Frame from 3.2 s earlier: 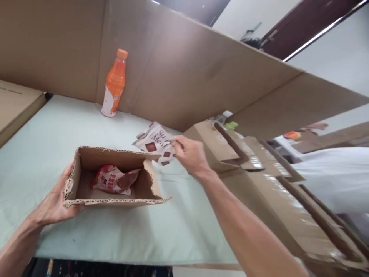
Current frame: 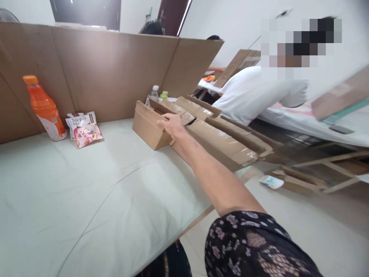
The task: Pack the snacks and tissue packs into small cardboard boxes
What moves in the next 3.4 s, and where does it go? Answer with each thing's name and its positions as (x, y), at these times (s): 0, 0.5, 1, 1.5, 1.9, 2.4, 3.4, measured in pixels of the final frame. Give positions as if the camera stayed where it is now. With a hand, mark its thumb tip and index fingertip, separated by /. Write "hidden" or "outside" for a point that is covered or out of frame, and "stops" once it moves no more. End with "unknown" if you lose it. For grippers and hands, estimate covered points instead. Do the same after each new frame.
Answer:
small cardboard box: hidden (132, 197) (133, 231) (134, 243) (93, 230) (95, 220) (87, 247)
red snack pouch: hidden (134, 193) (134, 193) (121, 231) (142, 115) (79, 145) (79, 145)
orange snack packet with white packet: hidden (135, 250) (135, 250) (135, 250) (135, 250) (135, 250) (87, 196)

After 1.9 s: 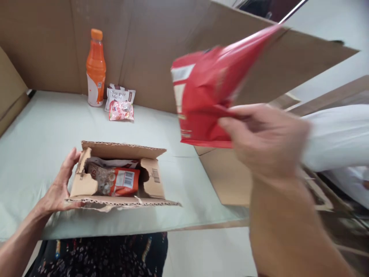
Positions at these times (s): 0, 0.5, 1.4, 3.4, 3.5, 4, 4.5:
small cardboard box: (118, 175) (112, 168) (103, 188) hidden hidden hidden hidden
small cardboard box: (231, 175) (231, 175) (231, 175) (231, 175) (263, 167) (246, 180) (142, 208)
red snack pouch: (210, 92) (110, 111) stops
orange snack packet with white packet: (114, 178) (114, 178) (126, 147) (127, 126) stops
left hand: (85, 202)/(73, 151) (88, 205)/(73, 154) (90, 197)/(74, 152) (84, 177)/(82, 160) (88, 179)/(86, 161) (104, 188)/(101, 165) (106, 221)/(106, 157)
right hand: (215, 123)/(209, 122) (139, 120)/(136, 121) (146, 153)/(155, 167) (250, 159)/(270, 144) (264, 163)/(286, 151) (236, 175)/(229, 169) (215, 242)/(189, 240)

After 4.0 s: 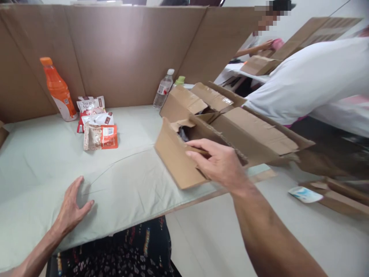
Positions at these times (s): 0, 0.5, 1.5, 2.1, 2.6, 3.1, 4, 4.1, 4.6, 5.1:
small cardboard box: (190, 154) (122, 205) (93, 184) (94, 183) (89, 182) (90, 182) (91, 182) (93, 183) outside (7, 122)
white Super Meal packets: hidden (112, 188) (162, 98) (106, 120) (95, 116) stops
red and yellow snack bag: hidden (97, 188) (97, 188) (97, 188) (97, 188) (81, 134) (96, 133) (96, 133) (96, 133) (106, 150)
left hand: (90, 198)/(83, 177) (83, 226)/(78, 169) (72, 210)/(56, 170) (66, 214)/(59, 172) (62, 215)/(61, 170) unknown
right hand: (189, 151)/(184, 148) (148, 214)/(137, 219) (175, 120)/(188, 130) (113, 112)/(117, 114) (98, 169)/(95, 171) (102, 141)/(101, 150) (117, 134)/(118, 128) (127, 155)/(126, 152) (127, 165)/(127, 165) (129, 167)/(129, 165)

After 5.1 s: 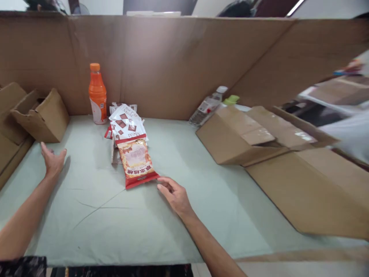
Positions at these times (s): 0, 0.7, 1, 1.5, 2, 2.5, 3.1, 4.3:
small cardboard box: (234, 137) (234, 137) (234, 137) (234, 125) (227, 139) (224, 217) (197, 238) (150, 210)
red and yellow snack bag: (137, 160) (144, 156) (178, 139) (167, 144) stops
white Super Meal packets: hidden hidden hidden hidden hidden (251, 216) (251, 216) (224, 144)
left hand: (65, 147)/(42, 140) (103, 165)/(95, 150) (107, 160)/(98, 148) (109, 164)/(105, 151) (103, 163)/(95, 149) (147, 225)/(140, 179) (152, 263)/(146, 186) (112, 242)/(106, 180)
right hand: (157, 184)/(156, 180) (149, 164)/(153, 169) (178, 142)/(178, 149) (252, 125)/(279, 112) (258, 141)/(253, 143) outside (237, 267)/(211, 233) (263, 139)/(257, 141)

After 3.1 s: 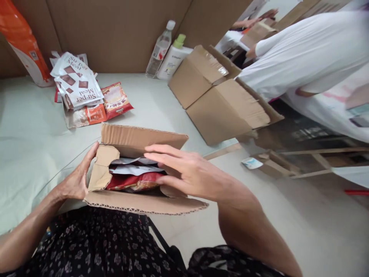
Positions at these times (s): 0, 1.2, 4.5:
small cardboard box: (138, 169) (106, 163) outside
white Super Meal packets: (134, 165) (149, 84) (69, 84)
left hand: (104, 197)/(95, 143) (68, 196)/(56, 149) outside
right hand: (155, 174)/(142, 160) (174, 72)/(172, 77) (130, 119)/(131, 112)

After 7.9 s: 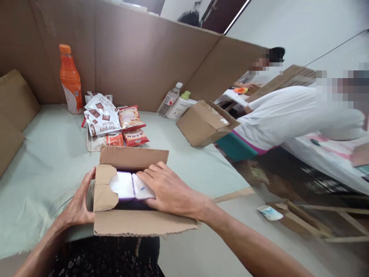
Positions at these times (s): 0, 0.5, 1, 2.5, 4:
small cardboard box: (135, 192) (132, 191) (135, 195) (137, 188) (40, 101)
purple tissue pack: (143, 186) (163, 126) (126, 109) stops
left hand: (105, 213)/(94, 168) (99, 214)/(92, 170) (100, 213)/(92, 171) (102, 211)/(96, 169) (68, 148)/(56, 138)
right hand: (145, 197)/(139, 183) (173, 117)/(171, 119) unknown

